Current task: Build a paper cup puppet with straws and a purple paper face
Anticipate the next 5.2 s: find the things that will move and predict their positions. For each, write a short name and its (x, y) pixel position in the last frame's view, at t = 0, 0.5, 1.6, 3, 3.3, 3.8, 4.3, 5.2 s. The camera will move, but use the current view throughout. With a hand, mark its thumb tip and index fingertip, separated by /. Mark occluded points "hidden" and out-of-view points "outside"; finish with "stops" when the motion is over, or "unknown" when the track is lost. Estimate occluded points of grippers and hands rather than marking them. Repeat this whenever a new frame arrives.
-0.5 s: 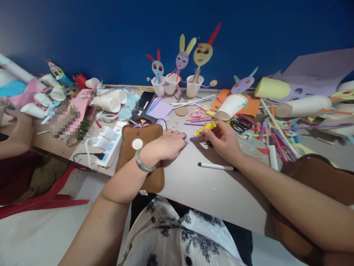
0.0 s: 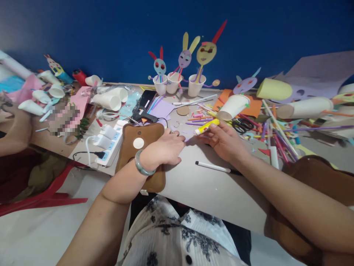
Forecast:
yellow glue stick: (207, 126) (203, 130) (195, 133) (195, 134) (217, 116) (241, 110) (217, 126) (180, 114)
left hand: (179, 157)/(179, 152) (178, 159)/(182, 151) (181, 159)/(183, 148) (181, 159)/(182, 149) (181, 155)/(180, 151) (186, 146)/(182, 147) (184, 144)/(184, 146) (178, 145)/(181, 149)
right hand: (208, 124)/(205, 124) (204, 126)/(202, 128) (194, 135)/(192, 133) (194, 138)/(192, 136) (217, 118)/(220, 116) (243, 114)/(247, 103) (215, 134)/(212, 121) (180, 120)/(185, 114)

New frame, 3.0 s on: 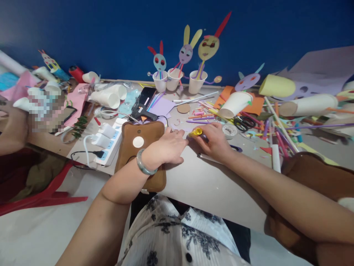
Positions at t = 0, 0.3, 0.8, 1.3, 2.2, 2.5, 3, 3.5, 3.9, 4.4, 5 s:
yellow glue stick: (197, 132) (221, 114) (247, 107) (221, 124) (181, 112) (178, 113) (173, 111) stops
left hand: (182, 158)/(182, 148) (182, 154)/(181, 149) (187, 144)/(183, 146) (185, 142)/(185, 145) (178, 144)/(181, 148) (176, 148)/(180, 149) (176, 147)/(182, 148) (174, 146)/(179, 148) (176, 146)/(180, 149) (176, 146)/(180, 148) (205, 133)/(197, 137)
right hand: (195, 136)/(193, 134) (219, 116)/(223, 114) (247, 111)/(251, 100) (217, 132)/(214, 119) (181, 118)/(186, 112) (179, 117)/(183, 114) (174, 116)/(177, 113) (199, 132)/(198, 134) (193, 133)/(192, 136) (194, 136)/(193, 138) (215, 138)/(211, 139)

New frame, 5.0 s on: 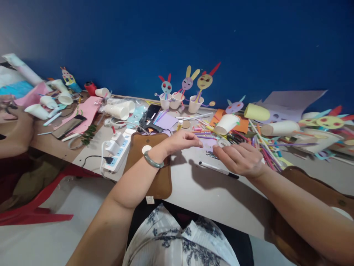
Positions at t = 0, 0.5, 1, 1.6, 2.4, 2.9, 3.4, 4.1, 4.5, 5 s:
paper cup puppet with purple face and green straws: (230, 123) (230, 123) (230, 123) (230, 123) (230, 123) (230, 123) (231, 121) (220, 134) (219, 144) (219, 150)
small purple paper circle: (202, 145) (203, 143) (203, 142) (200, 139) (200, 140) (202, 141) (204, 138) (201, 136) (206, 138) (207, 146)
left hand: (208, 144)/(201, 148) (205, 142)/(197, 145) (204, 144)/(197, 144) (200, 139)/(195, 142) (201, 141)/(194, 143) (205, 143)/(197, 144) (207, 141)/(199, 141) (200, 137)/(194, 137) (207, 138)/(200, 140) (211, 147)/(202, 147)
right hand: (215, 150)/(211, 151) (208, 146)/(207, 149) (207, 147)/(206, 150) (214, 146)/(215, 149) (238, 135)/(239, 136) (245, 121)/(246, 124) (236, 122)/(239, 125) (232, 135)/(233, 136) (225, 135)/(229, 141) (218, 133)/(230, 140)

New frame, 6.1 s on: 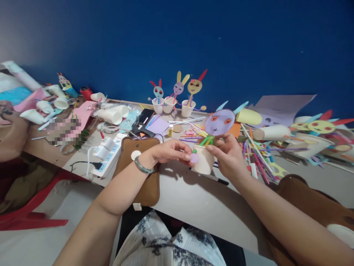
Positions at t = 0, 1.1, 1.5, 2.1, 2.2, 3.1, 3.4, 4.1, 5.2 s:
paper cup puppet with purple face and green straws: (205, 155) (208, 170) (207, 165) (207, 159) (207, 159) (206, 160) (206, 160) (208, 161) (209, 163)
small purple paper circle: (194, 158) (194, 166) (193, 150) (191, 139) (192, 139) (192, 142) (192, 143) (194, 145) (194, 146)
left hand: (193, 159)/(189, 159) (194, 169)/(190, 166) (194, 150)/(189, 150) (192, 140)/(186, 142) (192, 141)/(186, 142) (195, 143)/(185, 141) (193, 145)/(189, 143) (199, 145)/(192, 146) (199, 146)/(194, 149)
right hand: (207, 146)/(213, 140) (200, 166)/(198, 161) (200, 151)/(201, 151) (203, 144)/(203, 146) (203, 144)/(203, 146) (201, 145)/(204, 146) (201, 145)/(203, 146) (203, 146)/(203, 146) (203, 147)/(202, 147)

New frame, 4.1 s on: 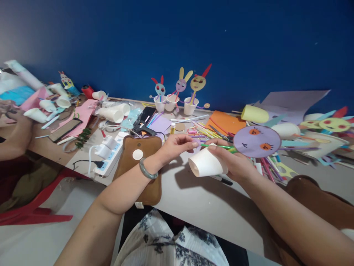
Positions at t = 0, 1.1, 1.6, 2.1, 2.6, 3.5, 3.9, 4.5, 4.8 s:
paper cup puppet with purple face and green straws: (211, 161) (212, 163) (212, 161) (210, 153) (175, 114) (181, 119) (183, 121) (188, 124) (189, 125)
small purple paper circle: (196, 144) (197, 145) (196, 146) (189, 146) (158, 119) (163, 123) (166, 125) (169, 127) (171, 127)
small purple paper circle: hidden hidden hidden hidden (185, 144) (192, 147) (197, 142) (213, 134) (211, 138)
left hand: (203, 144)/(195, 145) (202, 145)/(197, 148) (202, 149)/(199, 145) (202, 161)/(202, 139) (172, 122)/(168, 111) (178, 126)/(173, 115) (181, 128)/(175, 116) (184, 130)/(181, 121) (184, 131)/(181, 123)
right hand: (206, 145)/(206, 145) (206, 146)/(205, 146) (206, 146)/(205, 145) (204, 144)/(201, 136) (191, 144)/(191, 144) (194, 149)/(195, 151) (194, 141)/(199, 144) (214, 134)/(219, 134) (213, 138)/(215, 136)

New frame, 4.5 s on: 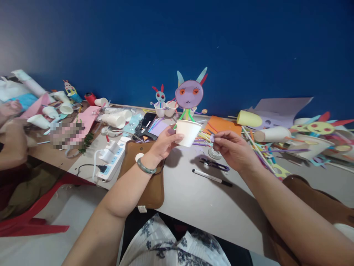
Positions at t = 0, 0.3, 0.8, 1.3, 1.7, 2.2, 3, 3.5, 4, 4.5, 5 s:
paper cup puppet with purple face and green straws: (188, 129) (189, 130) (190, 131) (192, 133) (193, 135) (195, 137) (196, 139) (197, 140) (194, 137) stops
small purple paper circle: (171, 132) (172, 132) (174, 134) hidden hidden hidden hidden hidden (176, 139) stops
left hand: (185, 134)/(181, 126) (185, 135)/(182, 128) (187, 137)/(185, 129) (189, 140)/(187, 129) (190, 142)/(189, 129) (193, 143)/(191, 132) (195, 146)/(191, 137) (197, 148)/(192, 138) (194, 144)/(190, 132) (194, 143)/(191, 130) (193, 142)/(190, 127)
right hand: (213, 138)/(217, 137) (212, 141)/(214, 140) (209, 142)/(213, 140) (211, 140)/(214, 142) (210, 141)/(212, 142) (209, 140)/(213, 142) (208, 139)/(213, 144) (208, 140)/(209, 142) (209, 141)/(210, 143) (208, 141)/(208, 142) (207, 142)/(209, 140)

